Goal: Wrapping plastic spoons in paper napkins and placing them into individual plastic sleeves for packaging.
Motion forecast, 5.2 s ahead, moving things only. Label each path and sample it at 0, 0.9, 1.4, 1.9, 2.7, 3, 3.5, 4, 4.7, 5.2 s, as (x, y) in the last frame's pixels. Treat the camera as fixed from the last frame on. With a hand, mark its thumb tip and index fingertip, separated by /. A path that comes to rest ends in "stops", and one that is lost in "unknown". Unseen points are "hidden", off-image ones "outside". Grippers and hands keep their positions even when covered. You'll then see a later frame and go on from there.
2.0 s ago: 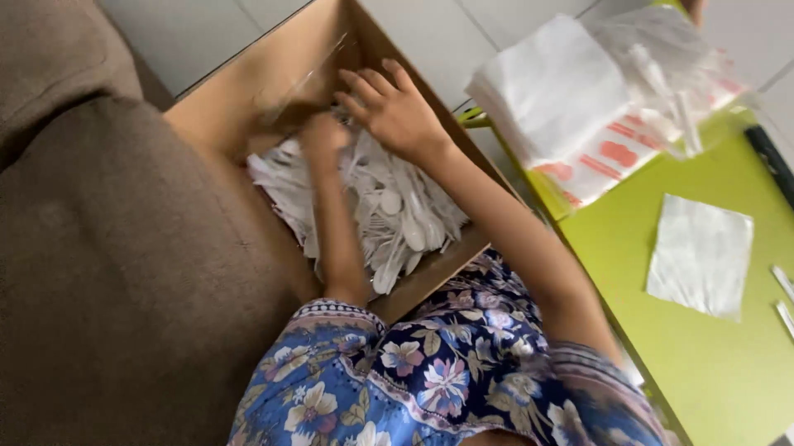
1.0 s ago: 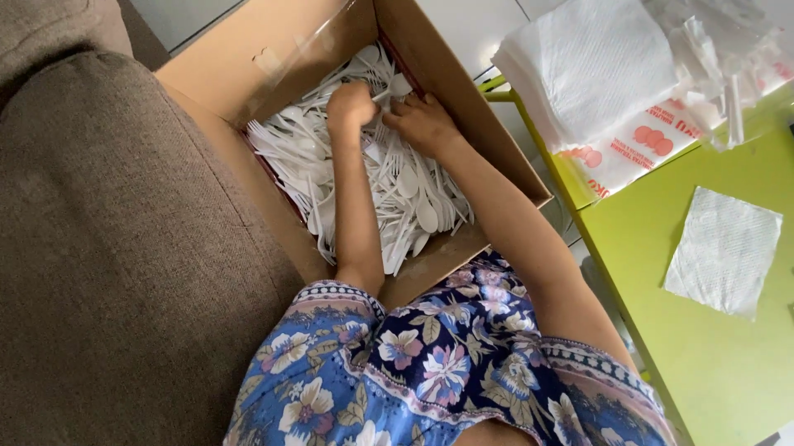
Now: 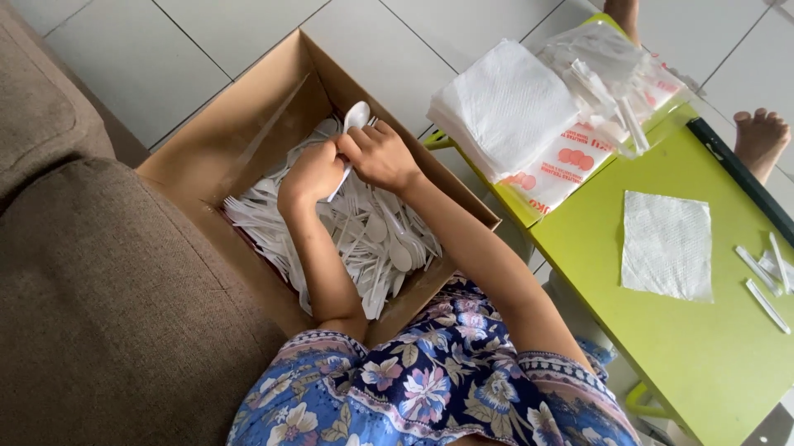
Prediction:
white plastic spoon and fork set: (351, 130) (354, 146) (350, 144) (350, 141) (351, 142) (349, 141) (336, 153) (358, 132) (607, 179) (622, 179)
left hand: (334, 160)/(344, 159) (356, 172)/(354, 190) (352, 168)/(352, 194) (364, 161)/(354, 192) (352, 182)/(346, 193) (344, 162)/(343, 168) (327, 167)/(326, 183) (354, 163)/(342, 177) (608, 182)/(601, 184) (635, 178)/(620, 183)
right hand: (344, 144)/(349, 149) (344, 149)/(349, 149) (349, 149)/(348, 150) (352, 147)/(356, 149) (343, 151)/(347, 151) (343, 153)/(344, 149) (359, 139)/(330, 136) (366, 110)/(359, 109) (620, 161)/(662, 118) (633, 234)/(625, 218)

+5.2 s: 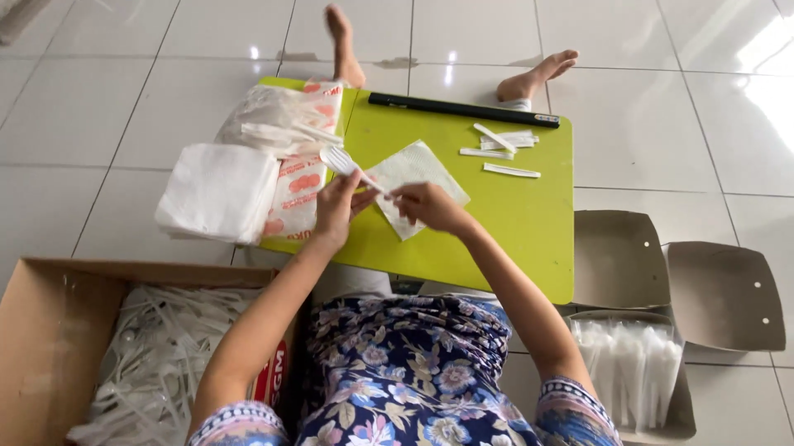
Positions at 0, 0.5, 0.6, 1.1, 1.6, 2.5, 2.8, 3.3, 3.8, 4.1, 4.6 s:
white plastic spoon and fork set: (357, 176) (370, 154) (373, 157) (402, 188) (397, 184) (397, 185) (413, 201) (418, 207) (417, 202) (421, 201) (414, 198)
white paper napkin: (418, 180) (418, 180) (418, 180) (410, 193) (401, 185) (402, 164) (410, 164) (408, 168) stops
left hand: (357, 171)/(364, 177) (354, 162)/(310, 139) (363, 174)/(334, 142) (388, 195)/(397, 194) (385, 190)/(386, 191) (377, 199)/(392, 189) (401, 215)/(407, 203) (401, 218)/(406, 211) (400, 209)/(407, 200) (399, 207)/(406, 204) (395, 201)/(397, 201)
right hand: (398, 203)/(391, 195) (408, 174)/(407, 173) (413, 172)/(412, 171) (412, 190)/(410, 185) (404, 180)/(408, 179) (404, 185)/(405, 181) (423, 201)/(426, 200) (429, 209)/(432, 208) (442, 202)/(429, 196) (442, 198)/(437, 196) (452, 200)/(434, 189)

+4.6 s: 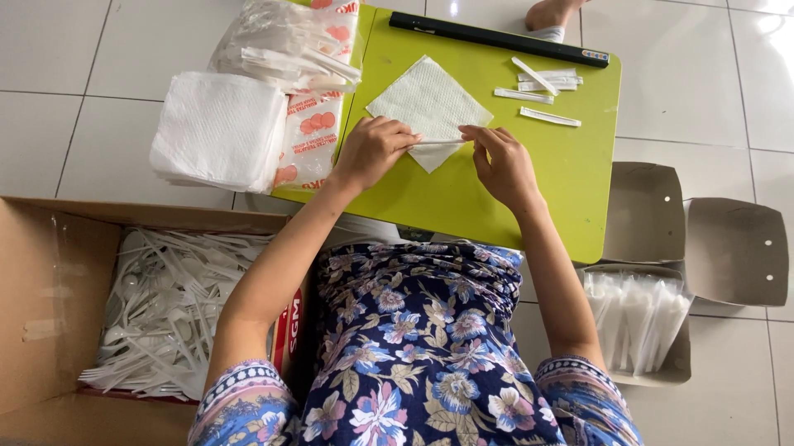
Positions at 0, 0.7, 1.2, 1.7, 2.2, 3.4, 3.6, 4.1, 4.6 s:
left hand: (413, 145)/(415, 144) (411, 147)/(414, 146) (397, 152)/(414, 147) (398, 149)/(418, 139) (402, 152)/(418, 143) (388, 160)/(410, 141) (389, 147)/(402, 140) (394, 131)/(407, 116) (386, 142)/(402, 116)
right hand: (480, 145)/(461, 132) (436, 175)/(459, 141) (448, 151)/(454, 135) (445, 149)/(439, 147) (446, 143)/(441, 138) (429, 165)/(432, 146) (441, 159)/(434, 144) (443, 159)/(438, 147) (456, 156)/(443, 139)

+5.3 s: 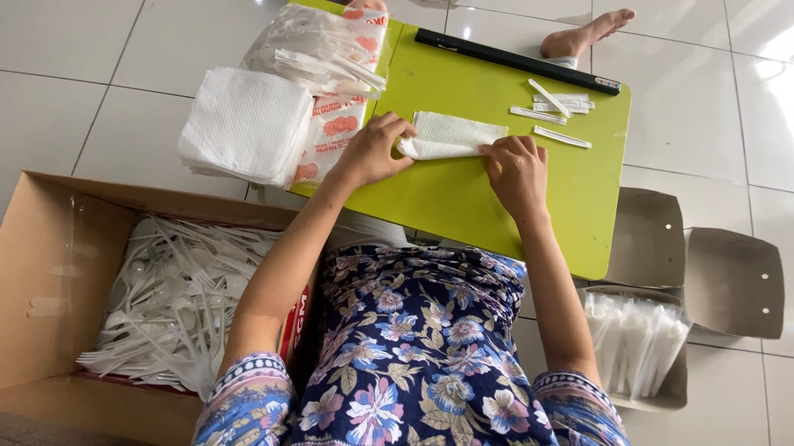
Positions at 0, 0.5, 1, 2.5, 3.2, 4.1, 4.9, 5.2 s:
white paper napkin: (449, 136) (452, 138) (453, 140) (450, 139) (479, 94) (437, 121) (451, 120) (445, 123)
left hand: (410, 158)/(415, 136) (404, 139)/(405, 122) (401, 141)/(410, 131) (423, 128)/(425, 125) (462, 159)/(455, 130) (457, 147)/(451, 128) (325, 177)/(332, 163) (332, 173)/(329, 178)
right hand: (491, 159)/(484, 153) (497, 158)/(491, 150) (495, 156)/(489, 148) (495, 153)/(493, 149) (472, 158)/(475, 149) (449, 189)/(446, 183) (452, 182)/(449, 168) (448, 186)/(448, 172)

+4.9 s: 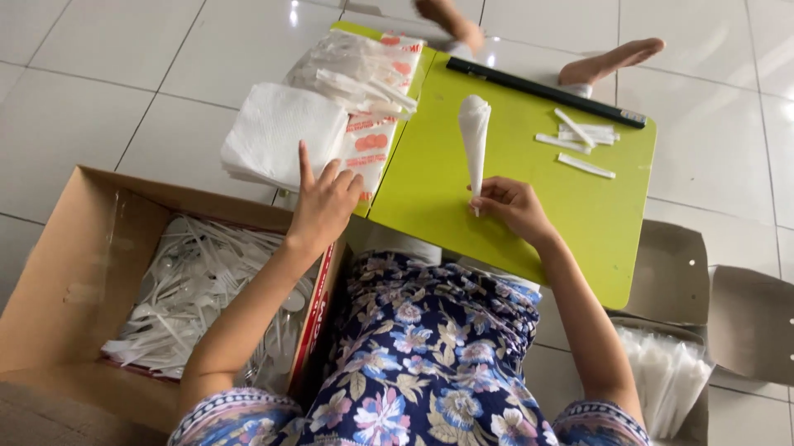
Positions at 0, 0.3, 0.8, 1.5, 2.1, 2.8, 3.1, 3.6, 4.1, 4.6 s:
white paper napkin: (475, 146) (469, 148) (450, 157) (476, 125) (525, 107) (516, 132) (515, 130) (515, 134) (497, 143) (486, 147)
clear plastic sleeve: hidden hidden hidden (422, 216) (455, 220) (443, 213) stops
left hand: (350, 192)/(357, 180) (357, 188)/(354, 194) (341, 209)/(355, 194) (412, 213)/(424, 208) (456, 173)/(458, 168) (464, 170)/(443, 149) (467, 171)/(458, 165) (467, 176)/(462, 172) stops
right hand: (472, 205)/(470, 192) (468, 209)/(468, 195) (471, 208)/(468, 196) (476, 187)/(471, 176) (482, 143)/(484, 140) (463, 160)/(465, 155) (463, 157)/(461, 159) (470, 164)/(472, 153) (467, 160)/(471, 152) (509, 135)/(542, 101)

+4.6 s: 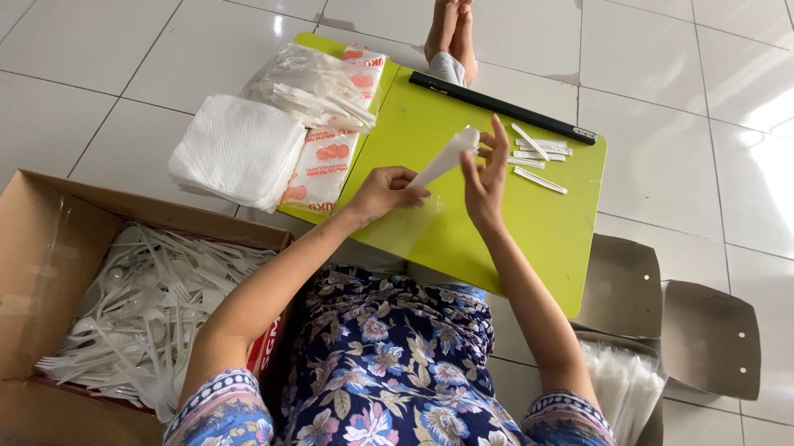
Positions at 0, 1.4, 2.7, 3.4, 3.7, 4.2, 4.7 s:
white paper napkin: (444, 161) (410, 202) (411, 196) (416, 203) (416, 205) (412, 204) (408, 203)
clear plastic sleeve: (404, 225) (419, 208) (420, 204) (421, 215) (420, 215) (418, 215) (410, 215)
paper-wrapped toothpick: hidden hidden (512, 130) (483, 140) (468, 156) (453, 176) (438, 191)
left hand: (427, 191)/(424, 181) (426, 176)/(419, 158) (434, 194)/(428, 175) (434, 200)/(433, 183) stops
right hand: (465, 149)/(496, 118) (429, 173)/(431, 165) (521, 136)/(521, 124) (490, 140)/(510, 134) (480, 141)/(485, 138) (463, 152)/(465, 144) (453, 165)/(451, 159)

